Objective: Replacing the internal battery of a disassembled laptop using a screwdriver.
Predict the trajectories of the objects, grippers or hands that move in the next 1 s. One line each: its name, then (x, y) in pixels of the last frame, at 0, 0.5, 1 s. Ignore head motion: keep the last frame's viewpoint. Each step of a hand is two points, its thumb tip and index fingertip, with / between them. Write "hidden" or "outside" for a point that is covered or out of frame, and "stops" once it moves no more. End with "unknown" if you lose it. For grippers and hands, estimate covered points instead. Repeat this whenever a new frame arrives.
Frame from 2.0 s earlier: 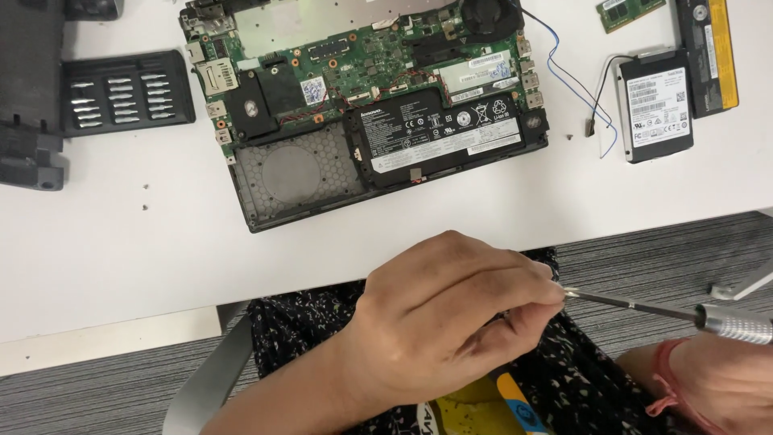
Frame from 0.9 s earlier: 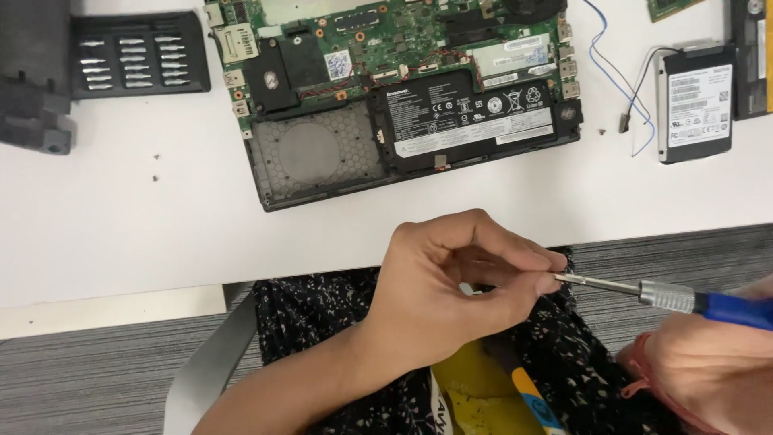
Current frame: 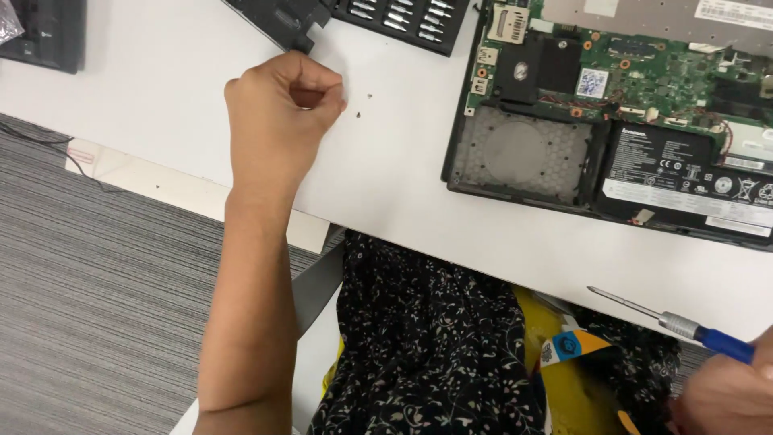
blue-handled screwdriver: (703, 336) (680, 295) (664, 283)
small dark screw: (343, 101) (376, 72) (376, 72)
left hand: (340, 92)/(338, 86) (342, 76)/(352, 68) (369, 93)/(366, 86)
right hand: (616, 124)/(613, 125) (601, 145)/(599, 145) (720, 290)/(715, 290)

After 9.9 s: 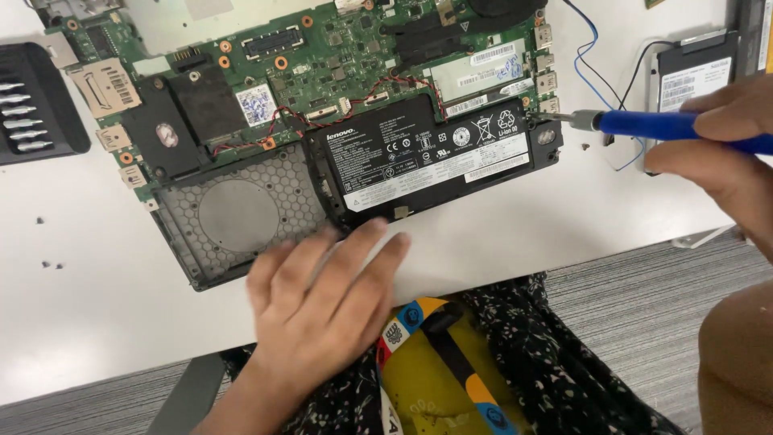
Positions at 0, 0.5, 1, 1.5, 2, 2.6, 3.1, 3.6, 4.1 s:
blue-handled screwdriver: (628, 123) (624, 132) (620, 117) (632, 101) (623, 86) (607, 98) (608, 88) (610, 80) (585, 90)
left hand: (379, 263)/(397, 235) (462, 205)/(478, 148) (464, 191)/(474, 149) (469, 189)/(482, 145) (472, 189)/(486, 144) (476, 186)/(487, 142) (477, 184)/(492, 136) stops
right hand: (660, 175)/(653, 167) (690, 148)/(685, 160) (667, 138)/(663, 122) (655, 130)/(691, 90) (648, 119)/(665, 84) (634, 131)/(641, 94) (654, 115)/(656, 84) (647, 102)/(653, 77) (662, 90)/(628, 71)

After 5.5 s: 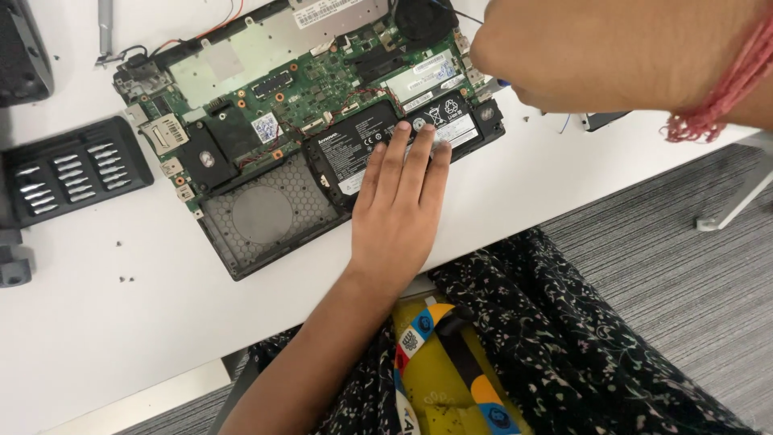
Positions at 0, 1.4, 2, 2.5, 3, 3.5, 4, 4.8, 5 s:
blue-handled screwdriver: (501, 82) (520, 79) (503, 99) (506, 96) (518, 87) (499, 109) (540, 99) (558, 107) (603, 157)
left hand: (435, 178)/(439, 144) (439, 186)/(439, 157) (436, 200)/(439, 166) (434, 190)/(433, 166) (434, 191)/(433, 164) (434, 202)/(434, 169) (430, 194)/(428, 162) (430, 209)/(435, 172) (437, 210)/(450, 171)
right hand: (565, 43)/(570, 27) (539, 87)/(548, 60) (576, 91)/(556, 64) (565, 79)/(541, 68) (529, 96)/(543, 70) (558, 107)/(552, 78) (559, 116)/(565, 83) (567, 111)/(589, 122) (602, 165)/(590, 173)

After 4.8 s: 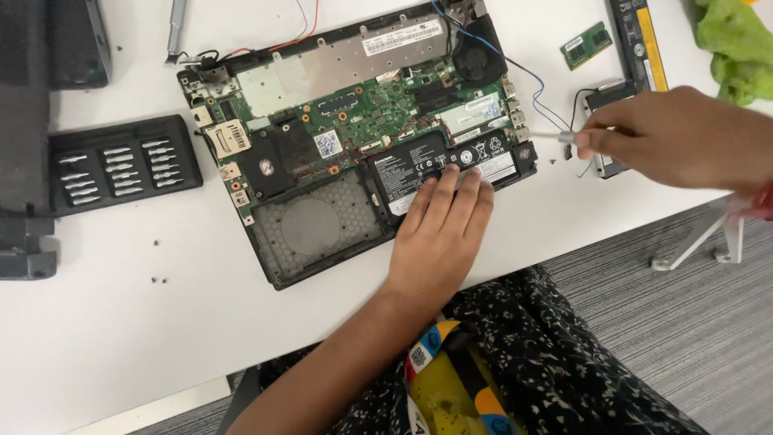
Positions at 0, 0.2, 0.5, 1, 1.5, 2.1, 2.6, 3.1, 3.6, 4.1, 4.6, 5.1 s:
blue-handled screwdriver: (580, 139) (616, 184) (606, 212) (620, 211) (607, 213) (588, 194) (570, 166) (572, 161) (568, 157) (544, 166) (558, 187) (569, 244)
small dark screw: (552, 161) (552, 161) (552, 161) (552, 161) (552, 161) (552, 161) (552, 161) (547, 163) (550, 160) (529, 176) (506, 187) (473, 192)
left hand: (474, 217)/(482, 184) (483, 218)/(497, 184) (505, 189)/(516, 143) (508, 192)/(518, 140) (510, 190)/(516, 151) (506, 186)/(519, 145) (502, 183)/(509, 145) (494, 185)/(511, 155) (496, 190)/(515, 159) (528, 191)/(527, 173) (505, 196)/(499, 185) (470, 193)/(465, 179)
right hand: (589, 143)/(604, 154) (617, 191)/(603, 198) (607, 212)/(591, 210) (622, 212)/(599, 211) (598, 216)/(589, 211) (576, 195)/(582, 184) (554, 169)/(559, 155) (552, 164)/(559, 156) (555, 163)/(561, 161) (523, 180)/(515, 183) (547, 202)/(527, 186) (573, 249)/(575, 221)

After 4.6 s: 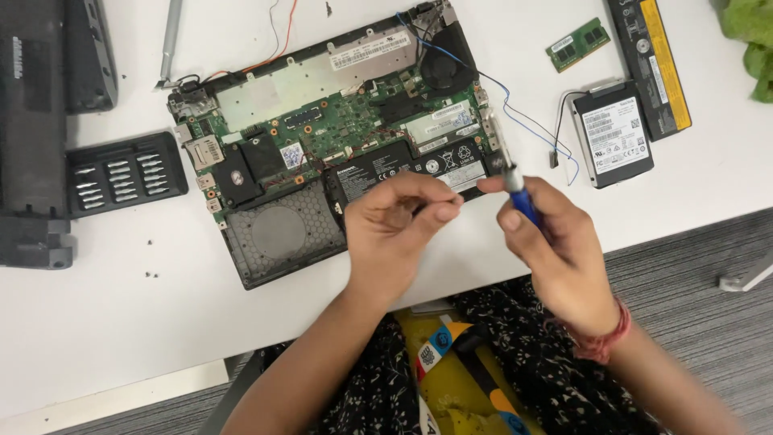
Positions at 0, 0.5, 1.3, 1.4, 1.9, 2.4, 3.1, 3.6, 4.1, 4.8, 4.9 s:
blue-handled screwdriver: (521, 199) (525, 260) (561, 233) (605, 208) (607, 179) (600, 165) (585, 153) (553, 144) (543, 134) (535, 130) (534, 136)
small dark screw: (458, 199) (422, 204) (452, 177) (504, 153) (501, 156) (499, 164) (494, 157) (486, 155) hidden hidden hidden
left hand: (457, 209)/(450, 198) (410, 207)/(408, 193) (410, 204)/(403, 161) (398, 203)/(393, 169) (429, 255)/(438, 254) (434, 260)/(439, 254) (433, 256)/(438, 250) (433, 255)/(436, 249) (427, 249)/(441, 242) (487, 203)/(498, 168) (488, 204)/(501, 168)
right hand: (508, 215)/(490, 197) (529, 265)/(531, 236) (577, 241)/(580, 220) (615, 229)/(625, 210) (634, 188)/(643, 178) (625, 166)/(648, 144) (606, 156)/(626, 141) (562, 156)/(566, 135) (550, 146)/(567, 116) (549, 143)/(554, 105) (565, 136)/(542, 104)

